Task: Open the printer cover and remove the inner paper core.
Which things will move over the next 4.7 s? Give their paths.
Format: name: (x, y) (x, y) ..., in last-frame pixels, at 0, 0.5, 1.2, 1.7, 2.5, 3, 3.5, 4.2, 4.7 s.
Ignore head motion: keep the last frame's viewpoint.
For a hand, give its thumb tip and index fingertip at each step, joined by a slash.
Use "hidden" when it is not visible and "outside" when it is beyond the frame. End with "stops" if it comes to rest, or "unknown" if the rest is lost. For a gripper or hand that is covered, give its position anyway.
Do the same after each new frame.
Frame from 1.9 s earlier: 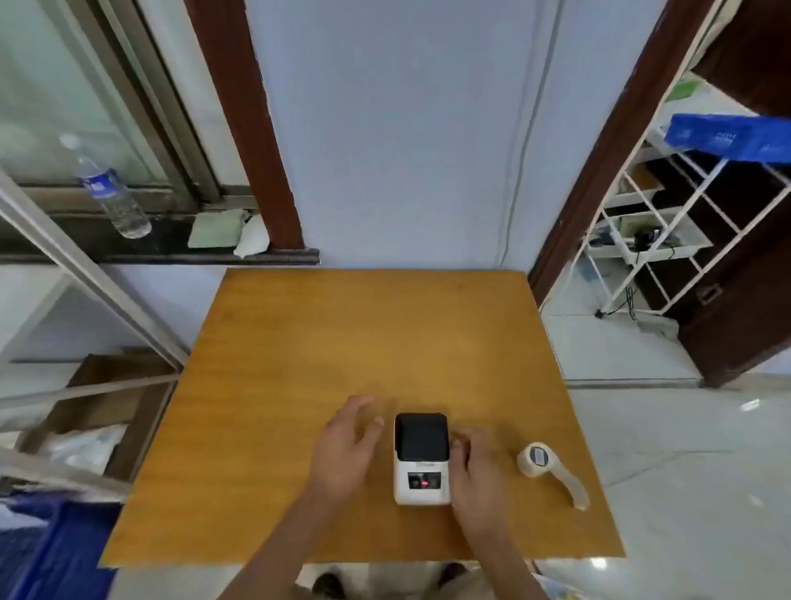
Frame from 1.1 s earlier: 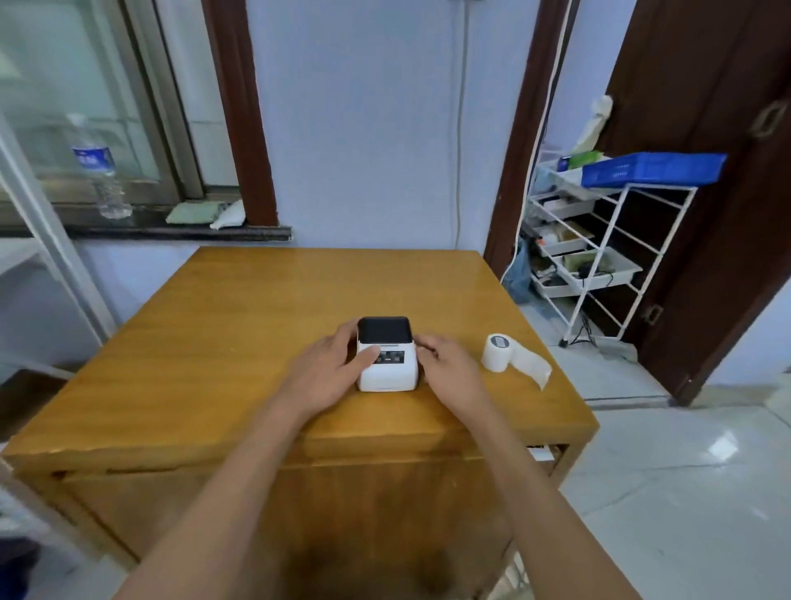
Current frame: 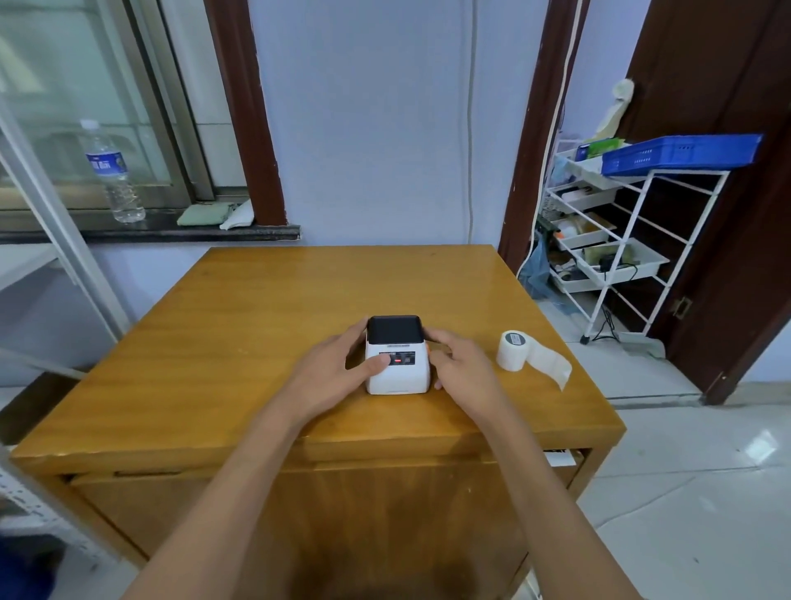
left hand: (388, 354)/(368, 315) (390, 355)/(374, 311) (391, 357)/(384, 314) (390, 358)/(383, 313) (387, 357)/(370, 311) (388, 357)/(371, 313) (391, 358)/(368, 311) (394, 359)/(362, 302) (393, 358)/(370, 309)
right hand: (437, 349)/(425, 324) (440, 353)/(416, 308) (439, 354)/(412, 316) (438, 357)/(414, 315) (414, 343)/(413, 312) (414, 339)/(412, 313) (414, 326)/(409, 312) (408, 273)/(413, 301) (414, 270)/(436, 281)

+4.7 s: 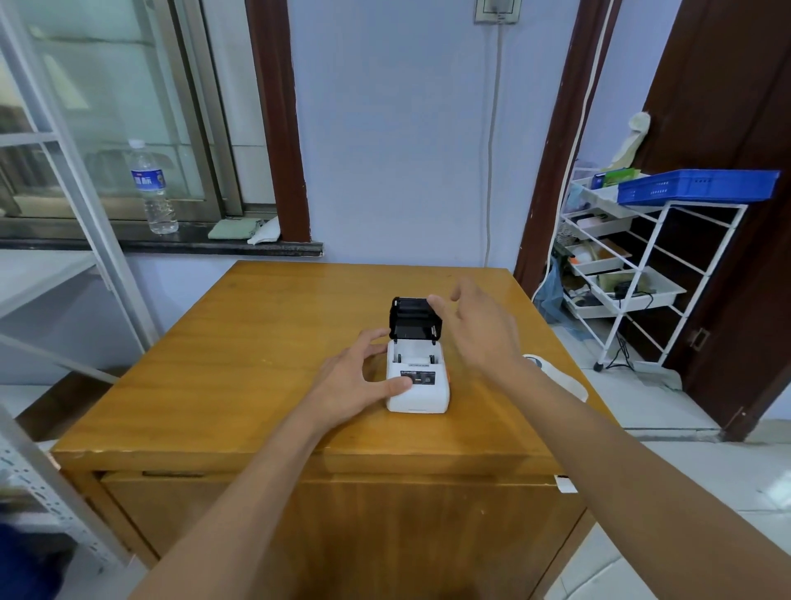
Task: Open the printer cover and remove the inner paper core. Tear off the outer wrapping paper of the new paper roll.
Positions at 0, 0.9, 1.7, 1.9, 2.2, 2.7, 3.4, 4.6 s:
white mini printer with black cover: (417, 359) (422, 368) (419, 368) (421, 368) (422, 367) (426, 370) (424, 382) (424, 382)
small white paper core: hidden hidden (470, 322) (477, 349) (477, 359) stops
white label paper roll: (534, 365) (534, 365) (534, 365) (534, 365) (534, 365) (534, 377) (454, 393) (428, 402)
left hand: (413, 376)/(392, 327) (415, 378)/(406, 350) (414, 377)/(398, 326) (413, 377)/(397, 326) (413, 377)/(396, 323) (409, 371)/(395, 324) (448, 372)/(446, 378) (431, 358)/(416, 355)
right hand: (436, 292)/(456, 303) (415, 357)/(411, 356) (468, 328)/(476, 322) (471, 355)/(481, 347) (470, 367)/(479, 361) (506, 382)/(527, 356) (425, 395)/(435, 372) (437, 395)/(445, 353)

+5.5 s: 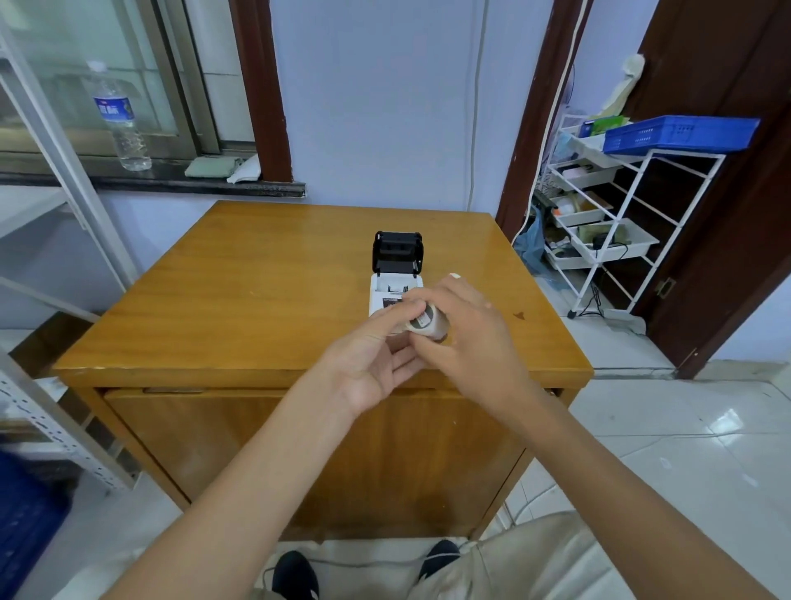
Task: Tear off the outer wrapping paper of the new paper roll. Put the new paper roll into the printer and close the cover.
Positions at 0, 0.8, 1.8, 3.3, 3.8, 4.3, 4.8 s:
white label paper roll: (426, 320) (422, 313) (423, 313) (399, 276) (391, 280) (392, 281) (390, 288)
left hand: (432, 307)/(429, 304) (423, 302)/(431, 306) (414, 300)/(417, 307) (394, 310)/(375, 288) (394, 310)/(361, 290) (393, 310)/(356, 291) (392, 311)/(353, 293)
right hand: (416, 333)/(406, 303) (411, 325)/(414, 292) (416, 329)/(422, 294) (398, 280)/(392, 272) (394, 281)/(392, 271) (392, 274)/(391, 272) (398, 303)/(395, 303)

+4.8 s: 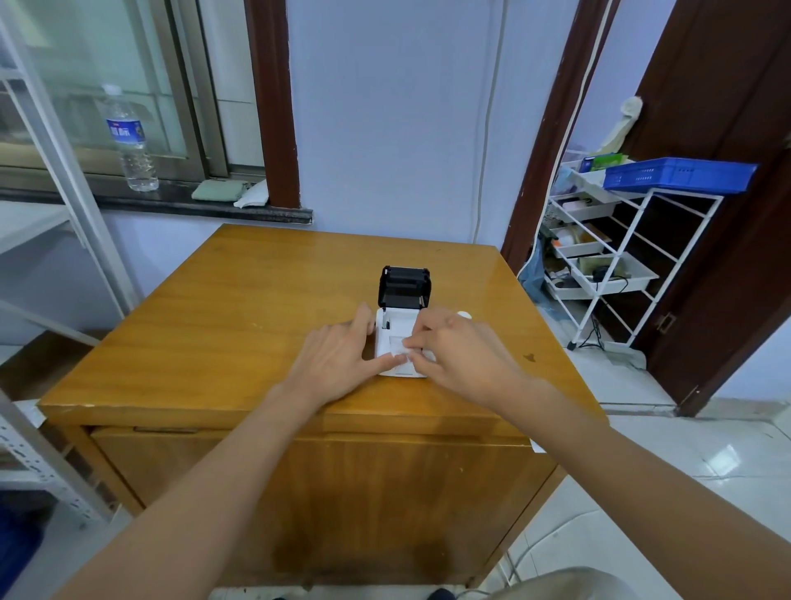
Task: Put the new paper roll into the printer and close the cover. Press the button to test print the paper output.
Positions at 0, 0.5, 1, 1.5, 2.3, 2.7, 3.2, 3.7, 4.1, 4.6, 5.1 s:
white mini printer with black cover: (402, 324) (405, 325) (406, 329) (405, 337) stops
left hand: (402, 352)/(361, 332) (396, 344)/(363, 330) (396, 344)/(365, 329) (395, 344)/(362, 329) (397, 346)/(363, 327) (402, 346)/(372, 301) (404, 347)/(378, 302) (404, 344)/(379, 305) (395, 337)/(379, 297) stops
right hand: (409, 345)/(404, 343) (436, 302)/(422, 278) (417, 278)/(412, 285) (408, 309)/(414, 311) (404, 325)/(409, 316) (406, 322)/(412, 315) (403, 327)/(415, 311) (405, 318)/(414, 315) (417, 338)/(432, 303) (422, 335)/(426, 303) (424, 334)/(429, 303)

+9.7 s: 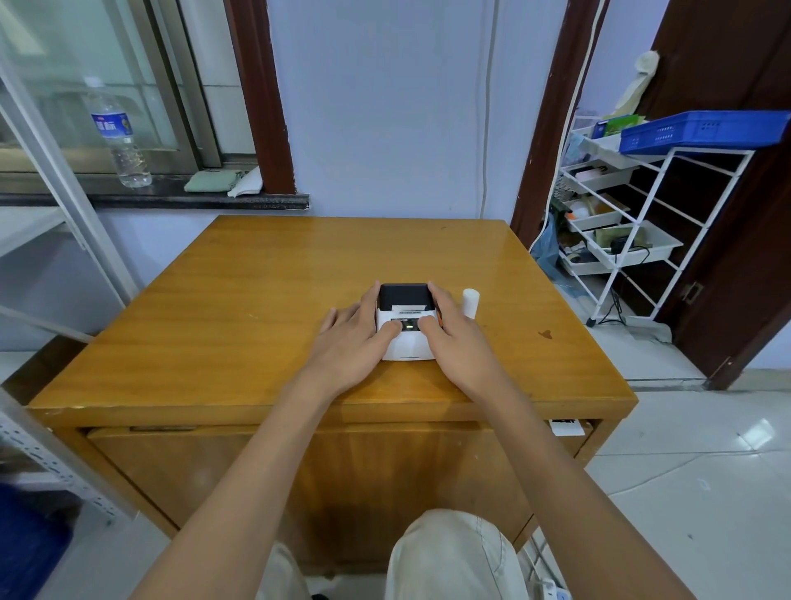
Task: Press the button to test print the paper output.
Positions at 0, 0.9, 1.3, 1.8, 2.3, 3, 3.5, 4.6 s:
left hand: (390, 320)/(376, 280) (388, 321)/(376, 280) (388, 321)/(376, 280) (389, 321)/(375, 281) (389, 321)/(375, 279) (388, 320)/(375, 279) (389, 321)/(375, 279) (409, 344)/(363, 281)
right hand: (425, 312)/(430, 279) (423, 315)/(430, 280) (423, 315)/(430, 281) (423, 315)/(431, 282) (423, 315)/(431, 282) (424, 315)/(432, 280) (424, 315)/(432, 282) (432, 317)/(444, 291)

